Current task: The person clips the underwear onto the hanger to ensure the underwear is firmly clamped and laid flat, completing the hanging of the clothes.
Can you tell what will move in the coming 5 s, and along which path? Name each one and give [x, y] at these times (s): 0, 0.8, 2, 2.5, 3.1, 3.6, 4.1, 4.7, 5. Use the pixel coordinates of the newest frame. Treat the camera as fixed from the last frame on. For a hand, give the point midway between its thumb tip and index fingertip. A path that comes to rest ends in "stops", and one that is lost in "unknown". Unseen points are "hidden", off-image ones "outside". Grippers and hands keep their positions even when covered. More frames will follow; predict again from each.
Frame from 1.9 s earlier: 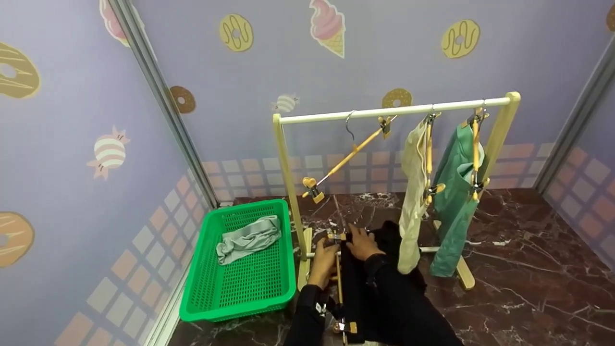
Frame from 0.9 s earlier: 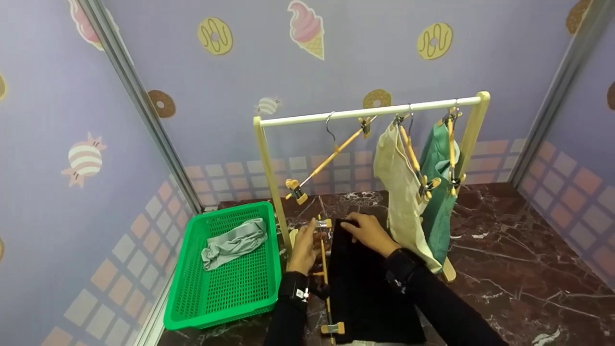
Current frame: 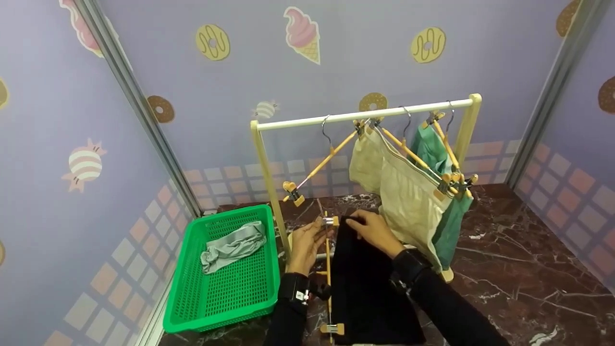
black underwear: [370, 284] [370, 280] [364, 285] [363, 284] [363, 271] [366, 276] [365, 275] [366, 273] [360, 263]
wooden clip hanger: [329, 274] [332, 272] [324, 275] [322, 277] [323, 279] [322, 278] [322, 277] [329, 272] [337, 263]
left hand: [320, 215] [324, 213] [309, 228] [307, 229] [271, 200] [280, 205] stops
right hand: [344, 218] [342, 209] [341, 234] [338, 245] [329, 289] [320, 294] [321, 296] [325, 287] [333, 273]

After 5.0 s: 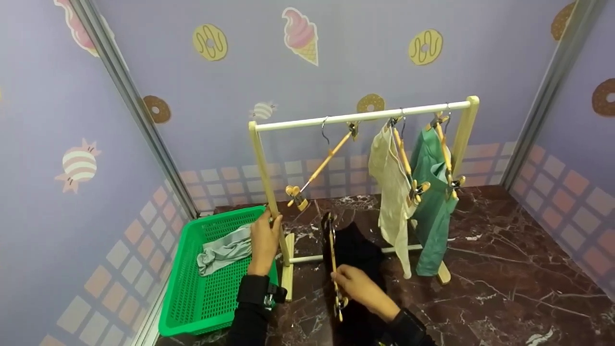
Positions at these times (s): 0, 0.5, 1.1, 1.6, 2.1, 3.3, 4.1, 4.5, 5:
black underwear: [357, 264] [344, 255] [351, 238] [355, 214] [371, 220] [387, 192] stops
wooden clip hanger: [334, 264] [352, 236] [360, 190] [377, 168] [391, 169] [398, 156] stops
left hand: [279, 211] [278, 211] [278, 211] [277, 211] [278, 211] [278, 211] [279, 211] [265, 224] [213, 274]
right hand: [330, 274] [345, 247] [349, 204] [360, 174] [376, 174] [393, 163] [381, 245] [356, 277] [333, 290]

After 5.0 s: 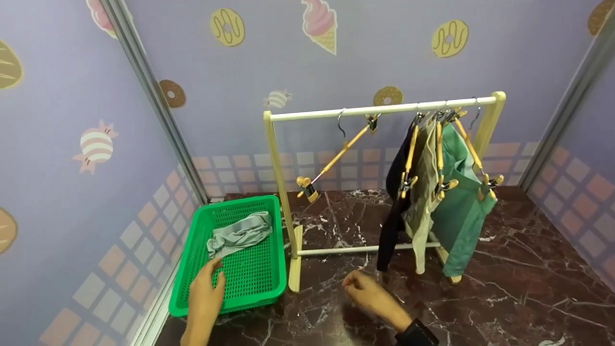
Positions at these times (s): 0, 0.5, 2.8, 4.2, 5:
grey underwear: [240, 235] [240, 235] [251, 234] [249, 236] [308, 244]
left hand: [223, 260] [233, 258] [242, 246] [234, 204] [302, 206]
right hand: [341, 283] [296, 285] [277, 278] [300, 285] [387, 277]

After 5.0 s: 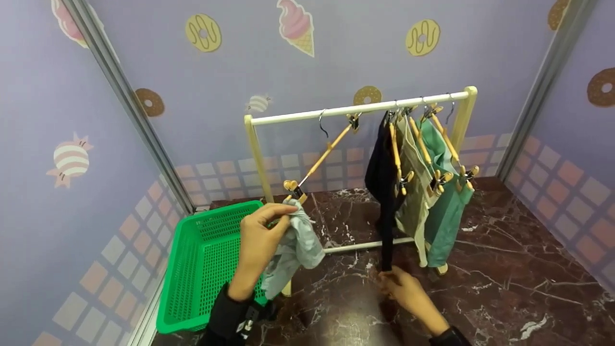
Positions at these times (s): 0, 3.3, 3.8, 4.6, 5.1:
grey underwear: [296, 245] [357, 279] stops
left hand: [289, 208] [325, 292] [319, 318] [327, 253] [325, 242]

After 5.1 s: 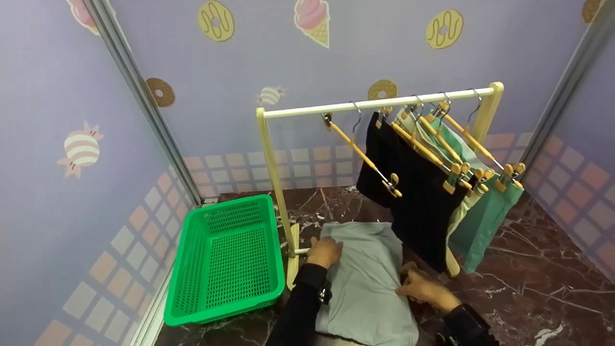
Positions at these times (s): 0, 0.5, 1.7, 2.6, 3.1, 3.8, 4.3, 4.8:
wooden clip hanger: [359, 152] [359, 152] [359, 152] [356, 146] [364, 172] [331, 249] [320, 255] [319, 259]
left hand: [334, 239] [339, 248] [278, 177] [282, 188] stops
right hand: [394, 277] [389, 253] [372, 208] [376, 159] [388, 203] [333, 263] [313, 280] [318, 294]

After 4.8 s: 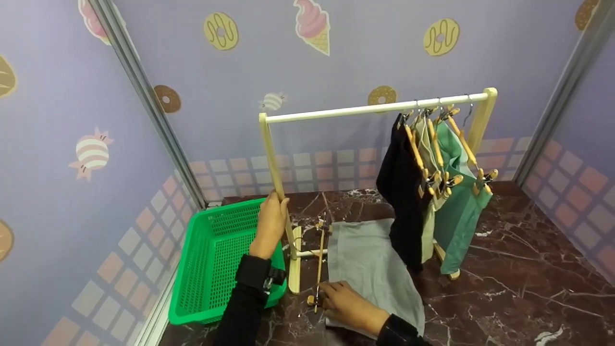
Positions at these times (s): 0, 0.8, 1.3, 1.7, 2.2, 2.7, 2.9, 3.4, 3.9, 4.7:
right hand: [318, 295] [334, 308] [334, 302] [336, 300] [338, 297] [338, 292] [340, 291] [343, 291] [340, 288] [336, 294]

